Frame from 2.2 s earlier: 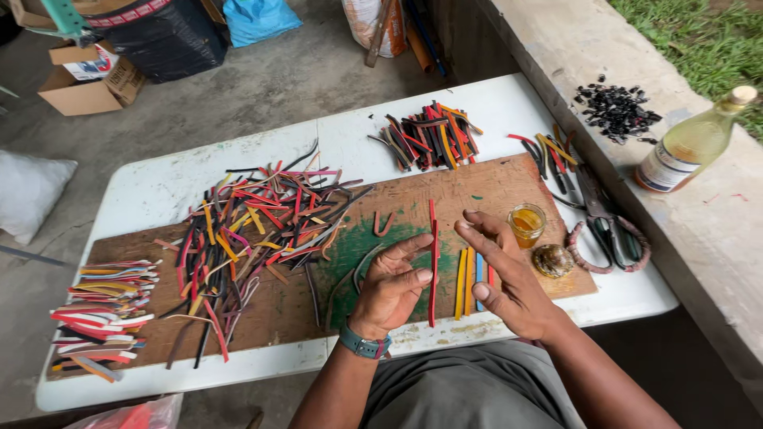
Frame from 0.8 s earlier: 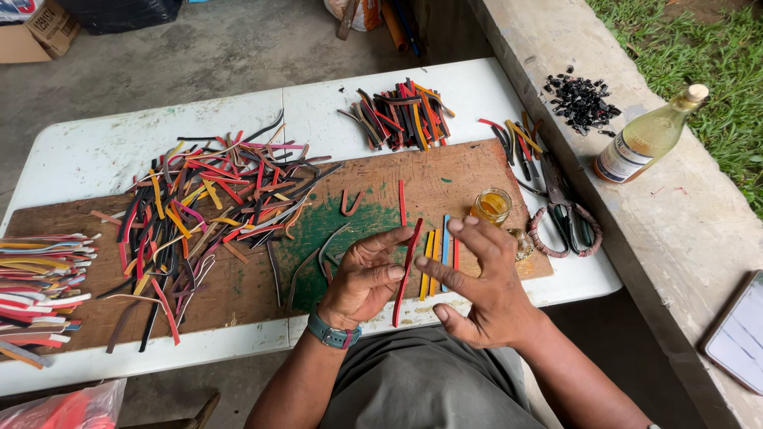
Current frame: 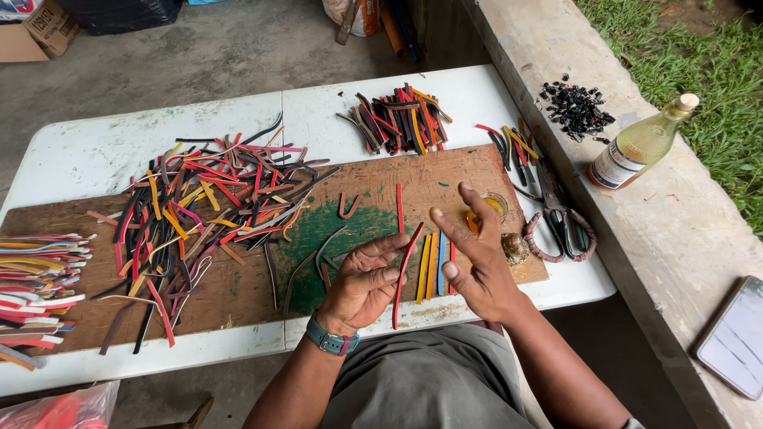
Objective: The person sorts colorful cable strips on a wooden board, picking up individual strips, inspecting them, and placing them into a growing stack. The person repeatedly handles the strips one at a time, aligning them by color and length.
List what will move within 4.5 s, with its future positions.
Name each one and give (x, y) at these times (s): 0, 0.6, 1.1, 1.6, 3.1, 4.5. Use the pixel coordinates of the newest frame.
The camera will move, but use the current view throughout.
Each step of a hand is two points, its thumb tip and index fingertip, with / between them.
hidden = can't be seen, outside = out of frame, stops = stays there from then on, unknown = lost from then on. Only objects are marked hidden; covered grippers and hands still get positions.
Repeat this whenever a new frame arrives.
red strip with black edge: (402, 275) (397, 261) (398, 252) (406, 257) (415, 269) (413, 270)
left hand: (395, 272)/(403, 237) (389, 271)/(392, 240) (396, 279)/(394, 222) (396, 299)/(407, 232) (407, 289)/(415, 243) (416, 271)/(406, 213)
right hand: (444, 266)/(435, 215) (441, 325)/(423, 270) (413, 320)/(405, 267) (422, 327)/(406, 274) (516, 266)/(516, 227) (438, 283)/(440, 223)

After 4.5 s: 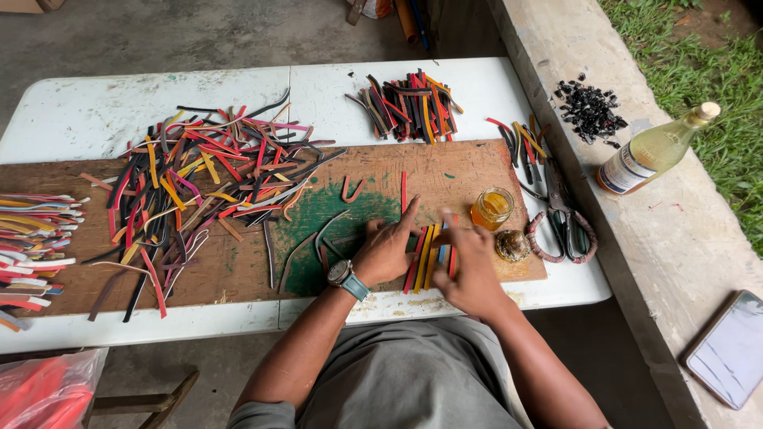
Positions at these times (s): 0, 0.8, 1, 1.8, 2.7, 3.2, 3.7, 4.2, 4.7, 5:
orange-red strip: (403, 195) (403, 195) (402, 197) (397, 197) (423, 256) (437, 262) (429, 266) (410, 257) stops
left hand: (417, 255)/(414, 195) (366, 195)/(358, 183) (411, 196)/(399, 183) (393, 205)/(385, 186) (408, 265)/(419, 226) (417, 268)/(433, 227) (412, 269)/(428, 227) (402, 263)/(413, 223) (398, 261)/(403, 230) (397, 260)/(408, 228)
right hand: (441, 268)/(450, 208) (520, 257)/(549, 210) (521, 244)/(548, 206) (483, 224)/(490, 195) (479, 289)/(466, 229) (467, 280)/(455, 220) (451, 281)/(447, 224) (472, 256)/(478, 232) (499, 223)/(501, 207) (458, 269)/(451, 223)

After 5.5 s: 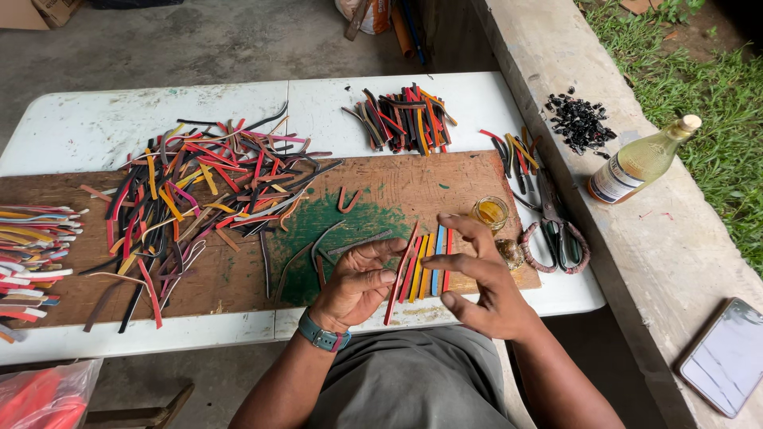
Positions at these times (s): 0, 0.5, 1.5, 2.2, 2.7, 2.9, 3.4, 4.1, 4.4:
orange-red strip: (402, 273) (400, 272) (396, 262) (393, 259) (402, 242) (395, 236) (401, 242) (406, 256) (400, 271)
left hand: (391, 274)/(402, 243) (390, 274)/(401, 242) (387, 266)/(395, 237) (386, 263)/(394, 236) (395, 273)/(397, 220) (390, 267)/(392, 211) (391, 279)/(400, 220) (399, 293)/(408, 241) (391, 287)/(406, 255)
right hand: (443, 298)/(425, 254) (435, 301)/(418, 252) (413, 315)/(399, 270) (416, 331)/(401, 277) (410, 318)/(405, 259) (411, 327)/(404, 279) (425, 330)/(410, 278) (456, 279)/(453, 231) (503, 279)/(505, 238)

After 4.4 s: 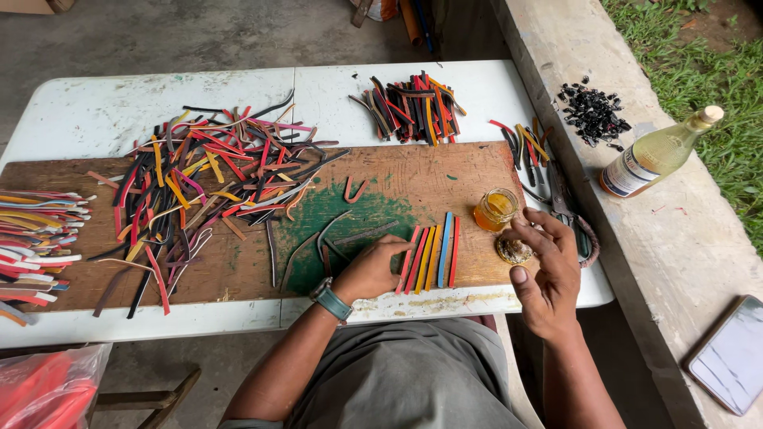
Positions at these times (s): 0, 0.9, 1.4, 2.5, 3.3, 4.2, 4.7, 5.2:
bright red strip: hidden hidden (248, 95) (415, 270) (409, 261) (413, 251) (412, 253) (407, 241)
left hand: (398, 276)/(413, 244) (284, 155)/(280, 153) (248, 98)/(247, 93) (411, 253)/(423, 219) (403, 245)/(413, 216) (406, 252)/(415, 211) (405, 255)/(414, 214) (398, 246)/(402, 214)
right hand: (514, 269)/(517, 227) (502, 231)/(511, 197) (489, 229)/(498, 203) (448, 279)/(448, 216) (445, 273)/(447, 239) (442, 304)/(430, 248) (434, 301)/(425, 258) (431, 321)/(417, 284)

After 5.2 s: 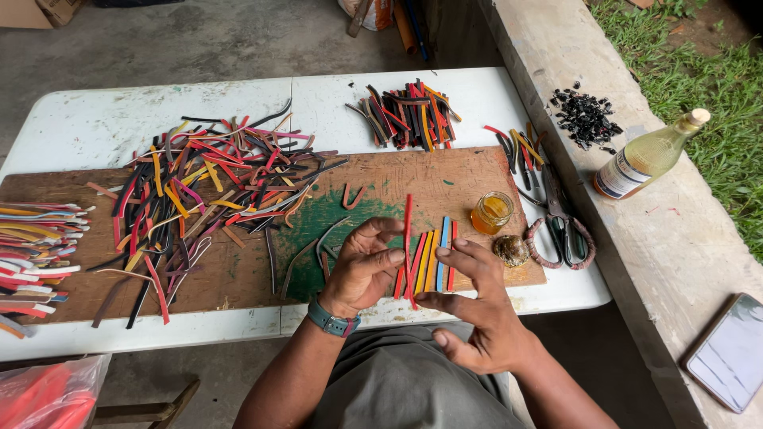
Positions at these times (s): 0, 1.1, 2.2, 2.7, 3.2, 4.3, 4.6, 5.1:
bright red strip: (408, 251) (390, 220) (400, 215) (402, 223) (400, 231) (393, 262) stops
left hand: (399, 256)/(402, 225) (390, 250)/(386, 216) (394, 259)/(396, 205) (392, 267)/(400, 209) (390, 272)/(400, 212) (410, 266)/(409, 256) (459, 308)/(462, 306) (248, 172)/(238, 173)
right hand: (434, 332)/(419, 295) (499, 226)/(500, 211) (427, 323)/(411, 270) (426, 341)/(407, 298) (417, 352)/(397, 309) (484, 286)/(495, 228) (484, 236)/(496, 183) (506, 253)/(521, 216)

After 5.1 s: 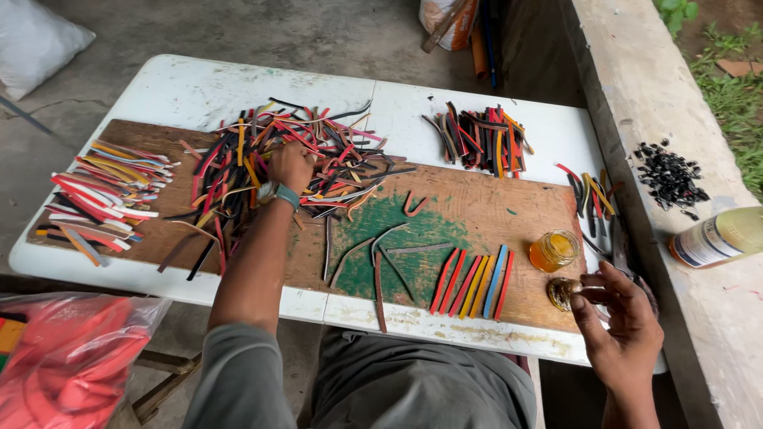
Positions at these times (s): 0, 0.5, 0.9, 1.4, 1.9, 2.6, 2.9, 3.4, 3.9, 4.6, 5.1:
red strip with dark backing: hidden hidden (285, 121) (434, 212) (498, 289) (495, 292) (492, 289) (481, 281) (478, 273) (497, 286) (492, 281)
left hand: (313, 155)/(304, 154) (290, 154)/(279, 155) (284, 136)/(283, 128) (428, 215)/(434, 200) (491, 287)/(513, 247) (490, 287)/(511, 249) (485, 285)/(507, 247) (471, 289)/(485, 253) (467, 280)/(481, 239) (483, 292)/(506, 247) (478, 289)/(498, 242)
right hand: (574, 299)/(600, 265) (551, 270)/(567, 243) (545, 277)/(557, 247) (594, 288)/(605, 250) (549, 323)/(536, 264) (529, 319)/(535, 265) (521, 322)/(526, 271) (548, 273)/(559, 244) (565, 284)/(577, 256) (535, 318)/(534, 248) (509, 341)/(507, 289)

